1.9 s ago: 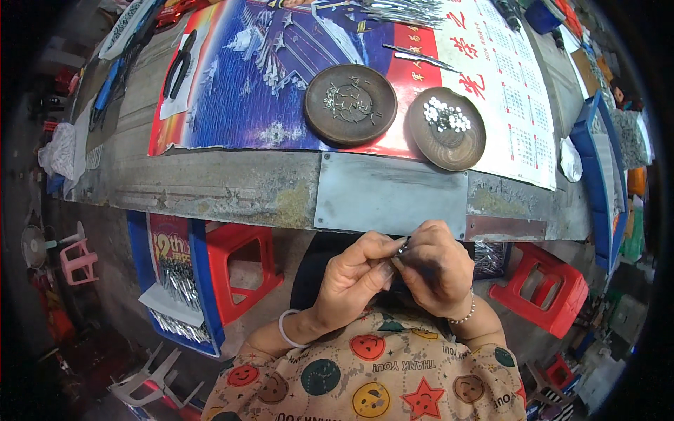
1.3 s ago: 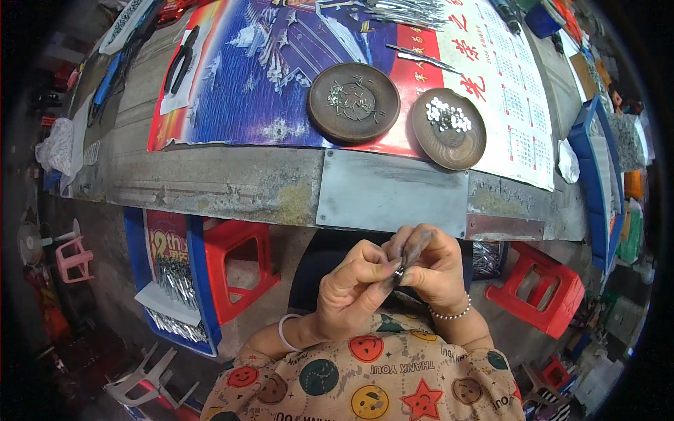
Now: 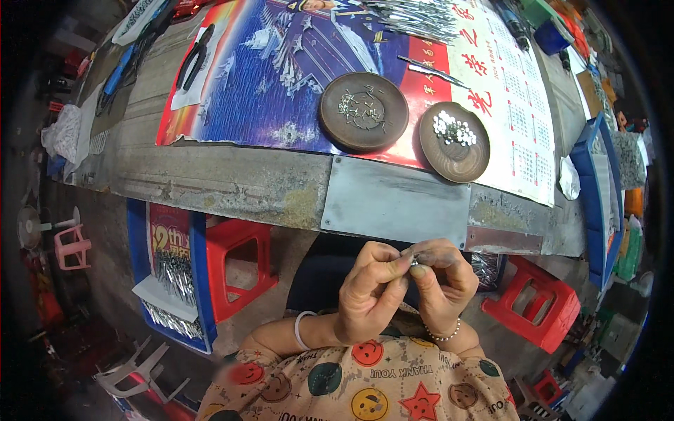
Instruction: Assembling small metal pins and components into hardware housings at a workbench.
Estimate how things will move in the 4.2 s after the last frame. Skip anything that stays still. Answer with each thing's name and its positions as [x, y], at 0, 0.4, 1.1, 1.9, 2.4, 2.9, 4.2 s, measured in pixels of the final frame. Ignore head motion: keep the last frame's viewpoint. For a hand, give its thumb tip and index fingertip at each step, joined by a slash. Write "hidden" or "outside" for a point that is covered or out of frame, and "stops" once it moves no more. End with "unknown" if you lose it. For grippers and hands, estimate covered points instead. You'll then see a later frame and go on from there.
slim metal tweezer-like assembly: [414, 261] [422, 261] [425, 276] [422, 272] [402, 253] [408, 257] [415, 274]
left hand: [403, 278]/[411, 261] [409, 280]/[417, 264] [410, 296]/[422, 281] [407, 290]/[419, 268] [391, 267]/[404, 246] [397, 267]/[409, 246] [401, 288]/[411, 274]
right hand: [409, 267]/[417, 262] [416, 261]/[423, 261] [414, 277]/[422, 276] [407, 278]/[412, 277] [426, 260]/[424, 249] [421, 267]/[426, 260] [409, 278]/[420, 273]

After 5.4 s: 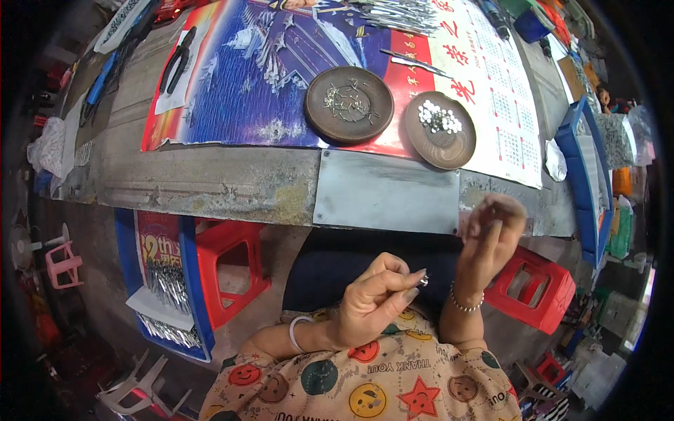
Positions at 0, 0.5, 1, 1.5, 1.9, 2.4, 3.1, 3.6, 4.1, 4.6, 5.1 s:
slim metal tweezer-like assembly: [421, 281] [406, 271] [402, 264] [403, 261] [417, 200] [414, 180] [431, 186] [414, 214] [407, 243] [397, 256] [405, 265]
left hand: [408, 298]/[423, 280] [395, 287]/[405, 269] [391, 284]/[396, 268] [386, 277]/[401, 264] [403, 208]/[421, 196] [405, 193]/[422, 180] [419, 197]/[437, 187] [400, 230]/[417, 206] [396, 264]/[405, 235] [397, 268]/[398, 241] [401, 280]/[405, 254]
right hand: [483, 212]/[493, 197] [411, 290]/[470, 237] [381, 296]/[437, 245] [474, 235]/[502, 211] [480, 220]/[483, 214] [466, 221]/[471, 217] [464, 218]/[469, 216] [434, 249]/[441, 238] [406, 251]/[413, 246] [404, 241]/[407, 250] [410, 260]/[433, 257]

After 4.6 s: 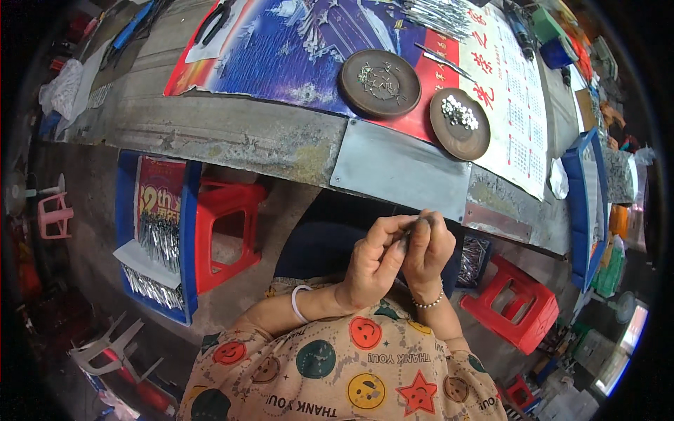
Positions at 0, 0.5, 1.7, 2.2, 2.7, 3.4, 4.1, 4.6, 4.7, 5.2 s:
slim metal tweezer-like assembly: [406, 232] [414, 240] [406, 225] [406, 227] [405, 222] [413, 228] [419, 241] [402, 233] [352, 227] [141, 223]
left hand: [405, 242]/[409, 216] [408, 255]/[415, 230] [396, 242]/[401, 220] [396, 244]/[404, 224] [393, 241]/[399, 224] [395, 247]/[401, 223] [413, 257]/[420, 218] [388, 253]/[399, 222] [344, 246]/[348, 212] [141, 230]/[138, 223]
right hand: [416, 217]/[416, 228] [419, 235]/[443, 234] [406, 229]/[414, 224] [411, 227]/[410, 228] [404, 225]/[405, 227] [405, 232]/[414, 229] [425, 237]/[423, 236] [440, 221]/[428, 209] [424, 228]/[402, 226] [482, 232]/[484, 236]

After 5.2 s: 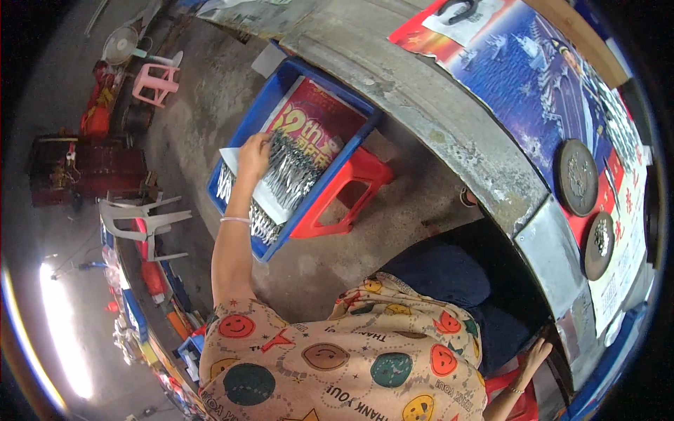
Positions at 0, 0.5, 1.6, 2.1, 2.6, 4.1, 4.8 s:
slim metal tweezer-like assembly: [612, 182] [612, 182] [610, 201] [634, 190] [544, 271] [510, 289] hidden
left hand: [267, 144]/[268, 136] [333, 120]/[340, 109] [609, 191]/[612, 190] [632, 196]/[638, 194] [543, 273]/[552, 268] [503, 295]/[514, 290] unknown
right hand: [544, 334]/[541, 338] [523, 331]/[530, 331] [504, 345]/[520, 338] [504, 348]/[523, 341] [499, 352]/[519, 347] [581, 197]/[587, 193] [589, 193]/[588, 176]

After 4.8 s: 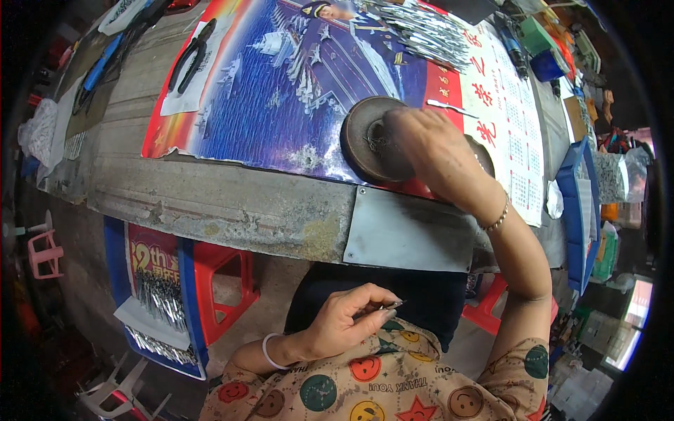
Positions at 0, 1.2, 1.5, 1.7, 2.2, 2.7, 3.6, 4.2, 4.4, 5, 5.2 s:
slim metal tweezer-like assembly: hidden [382, 306] [380, 308] [376, 305] [385, 301] [395, 304] [418, 308] [431, 322] [430, 326] [421, 306] [425, 305]
tiny metal pin: hidden hidden hidden hidden [404, 121] [440, 161] [442, 285] [428, 312] [424, 317] hidden hidden
right hand: [412, 139]/[398, 123] [396, 162]/[402, 146] [396, 146]/[402, 139] [395, 138]/[407, 136] [410, 129]/[422, 128] [439, 166]/[448, 175] [450, 284]/[450, 276] [436, 313]/[430, 299] [432, 319]/[428, 307] [437, 314]/[438, 301] [438, 306]/[440, 295]

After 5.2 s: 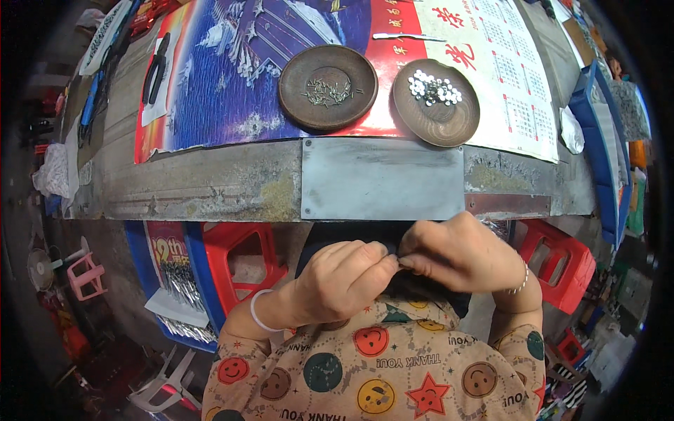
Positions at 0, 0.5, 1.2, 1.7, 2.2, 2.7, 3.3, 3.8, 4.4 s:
slim metal tweezer-like assembly: [398, 262] [398, 248] [392, 252] [382, 247] [414, 256] [405, 264] [399, 252] [424, 253] [431, 264]
small silver washer: hidden hidden hidden hidden hidden hidden [412, 263] [421, 261] [432, 267]
left hand: [382, 272]/[389, 258] [385, 256]/[390, 244] [382, 249]/[387, 236] [374, 251]/[381, 239] [408, 265]/[406, 253] [403, 271]/[400, 263] [394, 263]/[406, 236] [414, 273]/[428, 249] [419, 282]/[429, 268]
right hand: [412, 262]/[414, 248] [412, 254]/[414, 240] [399, 262]/[409, 249] [449, 121]/[443, 111] [453, 145]/[449, 130] [473, 138]/[472, 132] [418, 264]/[427, 255] [426, 261]/[436, 257] [425, 274]/[434, 263]

